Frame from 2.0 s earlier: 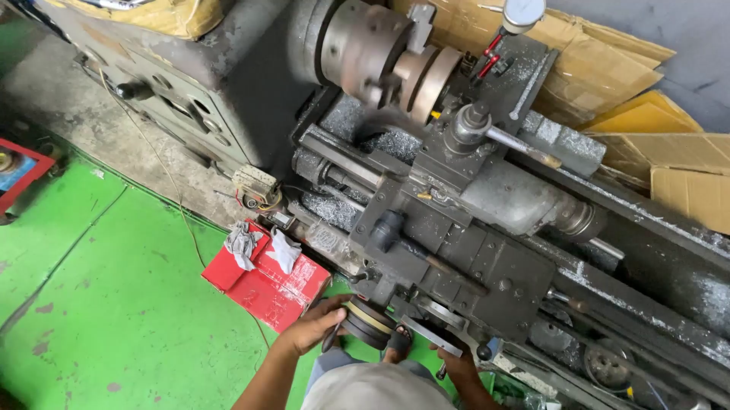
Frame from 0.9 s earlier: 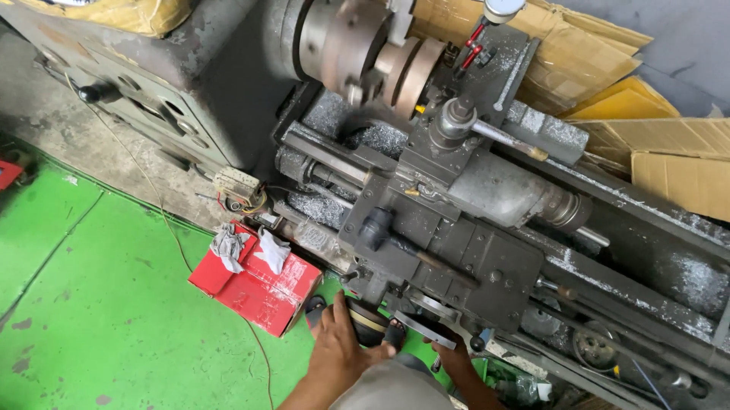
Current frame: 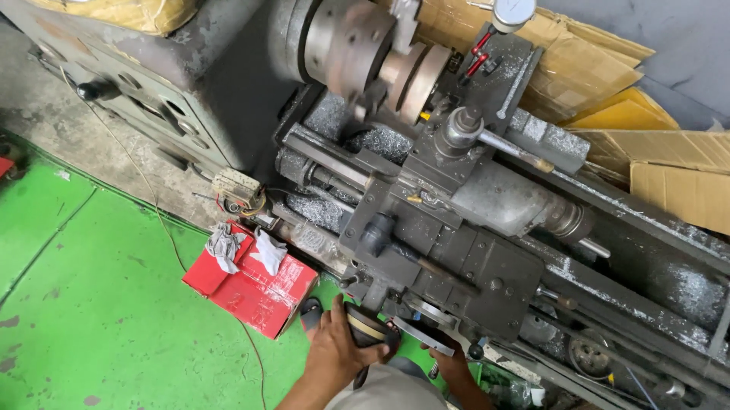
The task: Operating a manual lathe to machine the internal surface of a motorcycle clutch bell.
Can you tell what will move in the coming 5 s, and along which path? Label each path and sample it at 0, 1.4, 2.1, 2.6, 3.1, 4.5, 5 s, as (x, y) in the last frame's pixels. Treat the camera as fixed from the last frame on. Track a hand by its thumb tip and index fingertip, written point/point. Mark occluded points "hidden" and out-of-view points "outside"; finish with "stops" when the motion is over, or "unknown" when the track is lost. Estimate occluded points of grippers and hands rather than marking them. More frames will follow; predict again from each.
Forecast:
dark cross-slide handwheel with brass ring: (370, 329) (360, 328) (355, 333) stops
left hand: (387, 351)/(337, 294) (380, 344)/(336, 296) (309, 318)/(309, 302) (338, 334)/(335, 334) (443, 354)/(409, 320) (443, 354)/(411, 320) (445, 343)/(412, 317)
right hand: (432, 349)/(424, 344) (426, 354)/(434, 337) (432, 360)/(433, 344) (445, 340)/(441, 345) (410, 343)/(426, 332) (411, 354)/(410, 349) (449, 354)/(446, 361)

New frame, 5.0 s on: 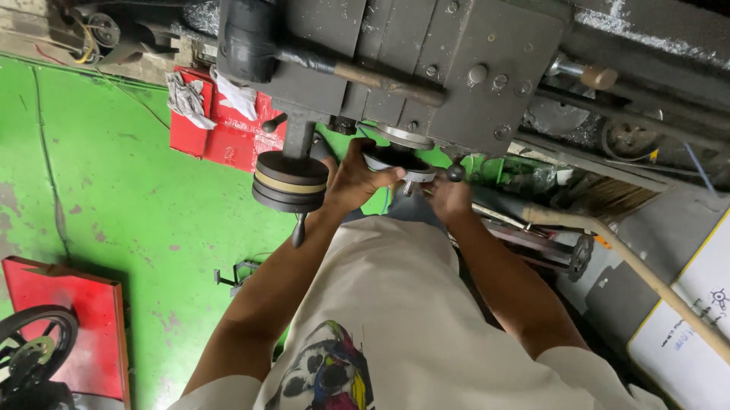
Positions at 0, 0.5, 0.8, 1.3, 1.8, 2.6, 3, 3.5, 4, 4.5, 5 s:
left hand: (407, 171)/(370, 142) (414, 171)/(377, 142) (415, 171)/(375, 144) (413, 171)/(372, 142) (417, 171)/(374, 144) (396, 261)/(354, 189) (319, 204)/(245, 145) (243, 172)/(224, 150) (308, 205)/(244, 146) stops
right hand: (440, 167)/(436, 176) (454, 160)/(438, 170) (458, 158)/(440, 169) (442, 148)/(423, 160) (441, 159)/(430, 171) (429, 153)/(423, 157) (423, 158)/(425, 164) (428, 159)/(431, 162) stops

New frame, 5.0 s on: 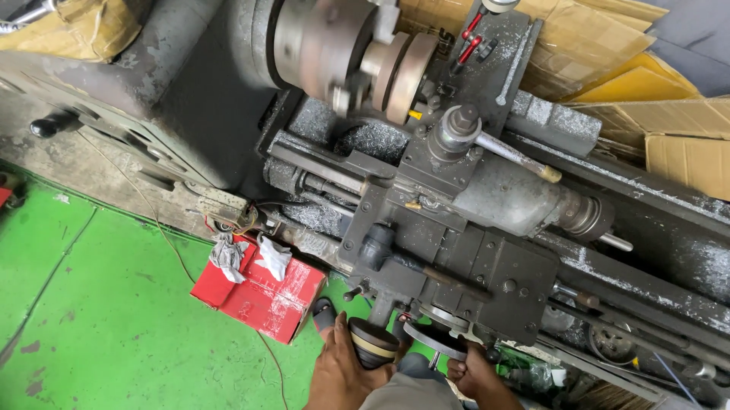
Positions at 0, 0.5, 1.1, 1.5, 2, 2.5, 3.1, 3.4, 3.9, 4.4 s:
left hand: (393, 367)/(341, 313) (396, 370)/(339, 311) (391, 367)/(340, 311) (391, 367)/(340, 311) (392, 365)/(341, 311) (394, 366)/(340, 312) (391, 365)/(341, 311) (391, 366)/(341, 310) (392, 363)/(340, 310) (402, 354)/(341, 312)

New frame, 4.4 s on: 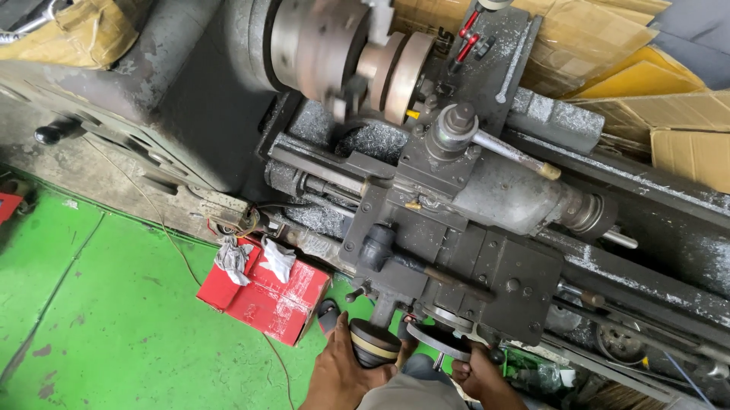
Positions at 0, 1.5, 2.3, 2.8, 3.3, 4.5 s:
left hand: (403, 355)/(342, 313) (378, 355)/(342, 311) (457, 364)/(419, 323) (459, 360)/(419, 328) stops
right hand: (464, 342)/(466, 345) (453, 343)/(453, 353) (459, 345)/(459, 352) (458, 346)/(455, 350) stops

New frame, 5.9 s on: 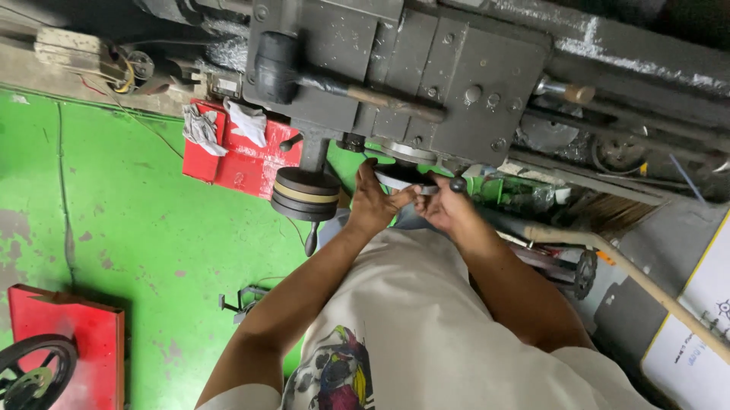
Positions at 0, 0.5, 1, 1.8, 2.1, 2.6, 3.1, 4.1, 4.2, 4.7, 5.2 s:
left hand: (419, 189)/(376, 159) (347, 233)/(282, 188) (304, 211)/(286, 166) (321, 214)/(268, 166) (338, 215)/(270, 165) (336, 214)/(268, 163) (326, 214)/(265, 164) stops
right hand: (431, 172)/(421, 184) (430, 172)/(429, 186) (430, 174)/(430, 175) (435, 175)/(438, 182) (434, 175)/(437, 180) stops

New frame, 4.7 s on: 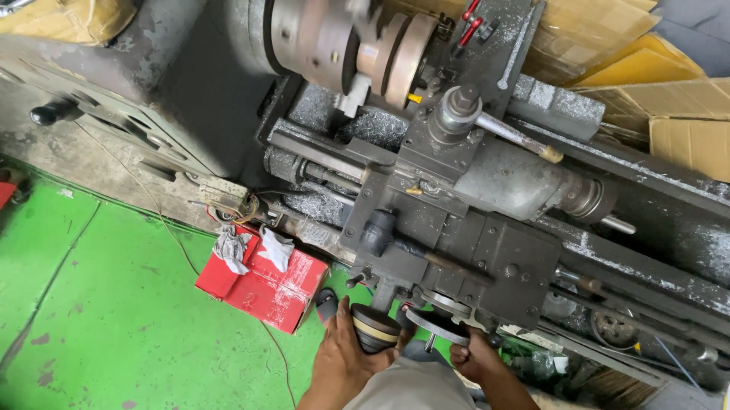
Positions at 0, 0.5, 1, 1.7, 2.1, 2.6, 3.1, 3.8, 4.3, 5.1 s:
left hand: (397, 353)/(342, 297) (397, 353)/(341, 297) (395, 352)/(344, 297) (357, 325)/(358, 301) (351, 318)/(376, 306) (333, 320)/(396, 331) (387, 362)/(343, 315) (449, 341)/(416, 305) (464, 345)/(421, 315) (465, 343)/(422, 315)
right hand: (463, 330)/(461, 325) (460, 327)/(462, 329) (463, 327)/(462, 332) (465, 336)/(463, 348) (459, 329)/(460, 339) (455, 321)/(453, 332) (456, 322)/(456, 338) (458, 326)/(459, 336) (456, 332)/(452, 335) (454, 331)/(451, 335)

